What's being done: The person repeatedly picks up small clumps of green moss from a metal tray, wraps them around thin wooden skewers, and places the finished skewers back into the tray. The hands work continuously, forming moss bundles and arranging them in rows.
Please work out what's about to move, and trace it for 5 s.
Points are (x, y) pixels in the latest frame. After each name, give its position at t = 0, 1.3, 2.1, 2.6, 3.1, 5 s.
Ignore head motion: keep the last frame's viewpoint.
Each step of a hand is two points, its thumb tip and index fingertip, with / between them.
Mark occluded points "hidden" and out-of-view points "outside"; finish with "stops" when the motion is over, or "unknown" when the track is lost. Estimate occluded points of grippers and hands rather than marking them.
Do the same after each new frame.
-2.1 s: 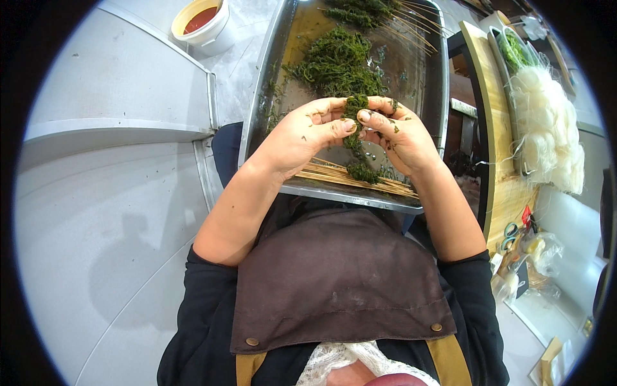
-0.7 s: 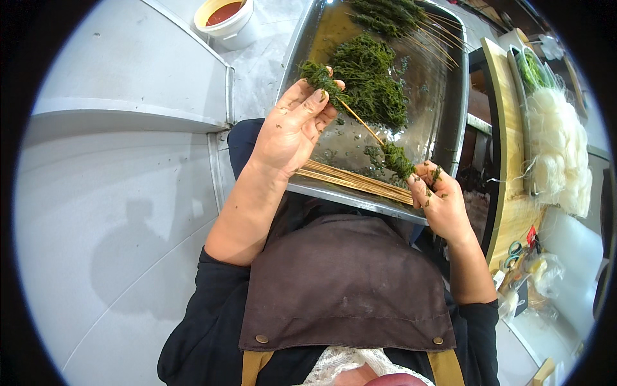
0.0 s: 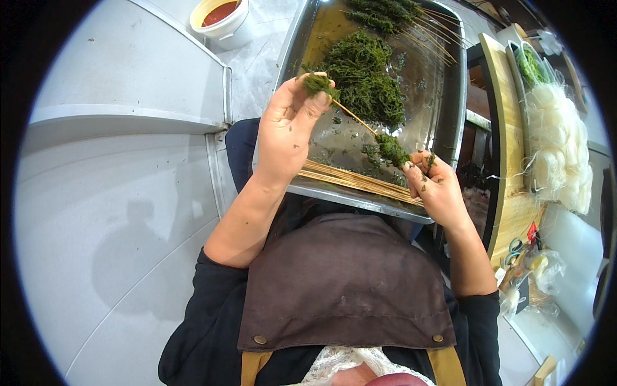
wooden skewer with moss: (389, 148) (353, 115) (403, 21) hidden hidden hidden
green moss clump: (318, 86) (320, 55) (374, 14) hidden hidden hidden
left hand: (323, 97)/(323, 78) (320, 54)/(340, 61) (332, 95)/(338, 90) (322, 97)/(330, 94) (321, 104)/(327, 101) (319, 102)/(315, 102)
right hand: (405, 166)/(404, 169) (357, 132)/(353, 126) (421, 25)/(421, 19) (369, 104)/(377, 95) (404, 83)/(404, 80) unknown

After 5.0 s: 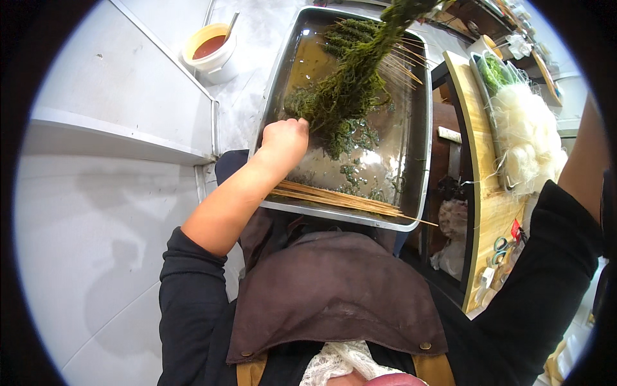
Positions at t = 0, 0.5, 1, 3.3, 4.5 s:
green moss clump: hidden (385, 73) (354, 62) hidden (323, 62)
left hand: (300, 130)/(297, 131) (290, 115)/(292, 110) (340, 37)/(353, 37) (303, 123)/(297, 117) (295, 27)/(317, 28)

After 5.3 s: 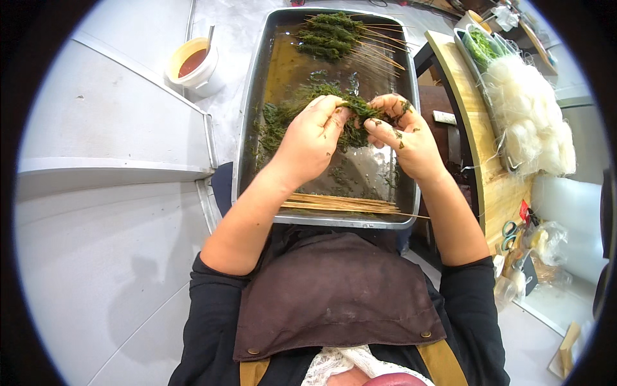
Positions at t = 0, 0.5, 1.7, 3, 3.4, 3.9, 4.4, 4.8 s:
green moss clump: (357, 110) (329, 119) (322, 140) (325, 145) (335, 138) (336, 132) (345, 146) (320, 138)
left hand: (343, 112)/(347, 109) (309, 107)/(328, 102) (322, 145)/(323, 133) (306, 141)/(305, 131) (312, 141)/(312, 134) (316, 136)/(317, 131) (323, 148)/(325, 146) (309, 143)/(304, 135)
right hand: (366, 123)/(368, 111) (349, 123)/(346, 102) (329, 136)/(331, 131) (317, 145)/(319, 140) (318, 151)/(320, 148) (327, 154)/(325, 160) (337, 142)/(331, 138) (325, 162)/(334, 158)

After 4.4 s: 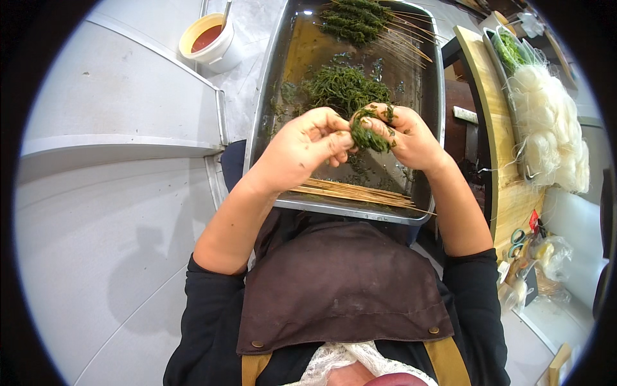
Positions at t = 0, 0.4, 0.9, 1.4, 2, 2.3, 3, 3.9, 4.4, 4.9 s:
green moss clump: (368, 134) (342, 123) (369, 132) (350, 59) (374, 13) (390, 0) (367, 16) (375, 114) (349, 120) (379, 128)
left hand: (346, 135)/(348, 133) (330, 127)/(325, 118) (347, 144)/(343, 132) (322, 73)/(326, 60) outside outside outside (355, 104)/(355, 98) (337, 111)/(334, 102) (357, 132)/(356, 123)
right hand: (360, 129)/(354, 124) (345, 149)/(355, 146) (360, 129)/(354, 125) (349, 119)/(336, 123) (363, 120)/(360, 96) (365, 66)/(363, 53) (356, 143)/(359, 133) (377, 98)/(366, 84) (358, 129)/(356, 120) (371, 120)/(362, 116)

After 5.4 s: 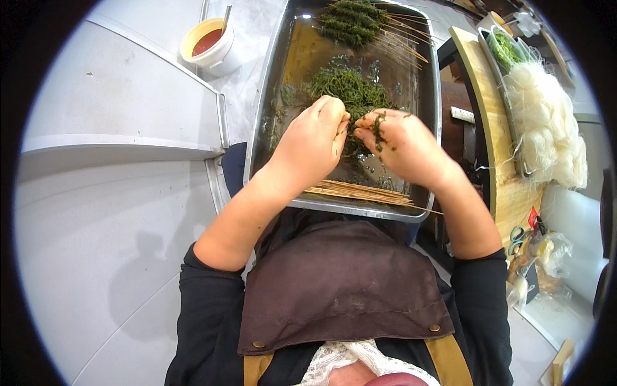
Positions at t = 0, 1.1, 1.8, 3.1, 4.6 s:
green moss clump: (352, 130) (370, 125) (358, 120) (311, 105) (315, 106)
thin wooden skewer: hidden hidden hidden (371, 183) (356, 140)
left hand: (341, 123)/(342, 114) (339, 124)/(339, 119) (344, 127)/(338, 126) (300, 109)/(309, 99) (321, 118)/(322, 102)
right hand: (361, 134)/(365, 131) (381, 100)/(385, 104) (369, 111)/(370, 102) (379, 188)/(385, 187) (367, 152)/(360, 147)

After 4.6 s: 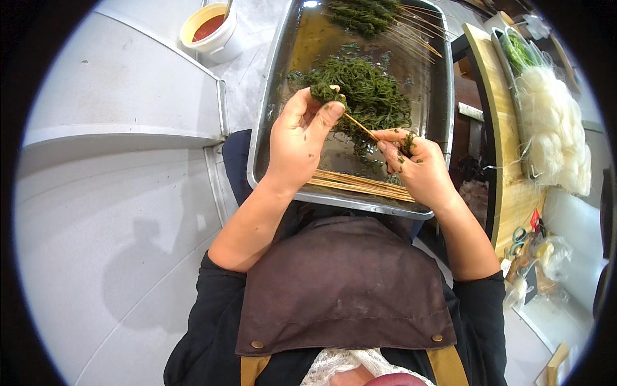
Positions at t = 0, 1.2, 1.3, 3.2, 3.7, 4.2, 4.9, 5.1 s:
green moss clump: (327, 95) (354, 116) (358, 126) (376, 184) stops
thin wooden skewer: (367, 132) (348, 112) (351, 117) (376, 185) stops
green moss strands: hidden hidden hidden hidden hidden (459, 2) (426, 48) (422, 64)
left hand: (335, 107)/(336, 90) (345, 112)/(358, 111) (360, 126)/(370, 128) (320, 116)/(315, 107) (299, 127)/(298, 123) (311, 126)/(310, 117) (439, 65)/(438, 50) (440, 72)/(433, 56)

